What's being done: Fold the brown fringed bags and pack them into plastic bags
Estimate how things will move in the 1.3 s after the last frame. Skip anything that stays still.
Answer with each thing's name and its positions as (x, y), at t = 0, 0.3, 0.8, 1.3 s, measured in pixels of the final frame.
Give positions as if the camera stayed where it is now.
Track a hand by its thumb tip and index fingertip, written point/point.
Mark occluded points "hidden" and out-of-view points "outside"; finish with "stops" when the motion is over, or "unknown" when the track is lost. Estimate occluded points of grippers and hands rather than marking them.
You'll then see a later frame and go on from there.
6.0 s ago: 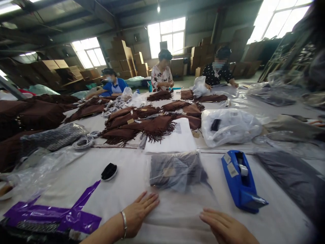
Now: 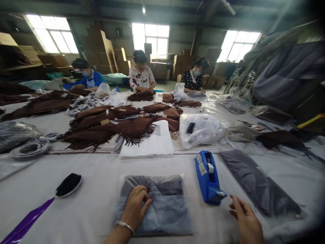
right hand: (231, 200)/(227, 197) (224, 190)/(219, 189) (226, 189)/(225, 181) (225, 205)/(230, 192)

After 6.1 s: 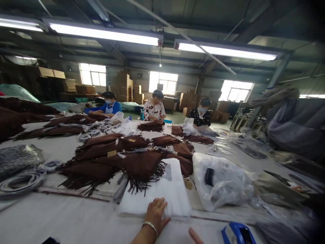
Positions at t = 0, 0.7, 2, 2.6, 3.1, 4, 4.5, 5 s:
stack of white plastic bags: (158, 192) (170, 179) (173, 185) (176, 182) (173, 182) stops
left hand: (166, 218)/(167, 204) (161, 198)/(161, 191) (166, 196)/(165, 191) (173, 187)/(171, 187) (170, 183)/(169, 184) (173, 185)/(171, 187) (169, 180)/(167, 183) (166, 180)/(166, 182)

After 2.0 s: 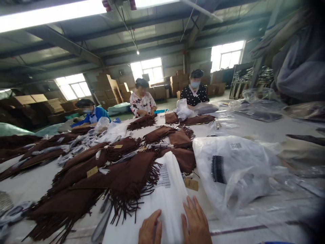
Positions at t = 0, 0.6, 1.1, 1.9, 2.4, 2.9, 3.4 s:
stack of white plastic bags: (170, 197) (174, 190) (170, 193) (170, 191) (168, 192) (169, 191) (173, 190)
left hand: (161, 221)/(160, 211) (169, 202)/(169, 200) (163, 199)/(164, 197) (167, 201)/(169, 201) (160, 198)/(160, 197) (156, 197)/(159, 196) (166, 200)/(170, 197)
right hand: (183, 216)/(183, 203) (186, 210)/(185, 196) (185, 210)/(185, 201) (179, 219)/(178, 201) (180, 211)/(180, 202) (185, 208)/(186, 202) (173, 218)/(178, 196)

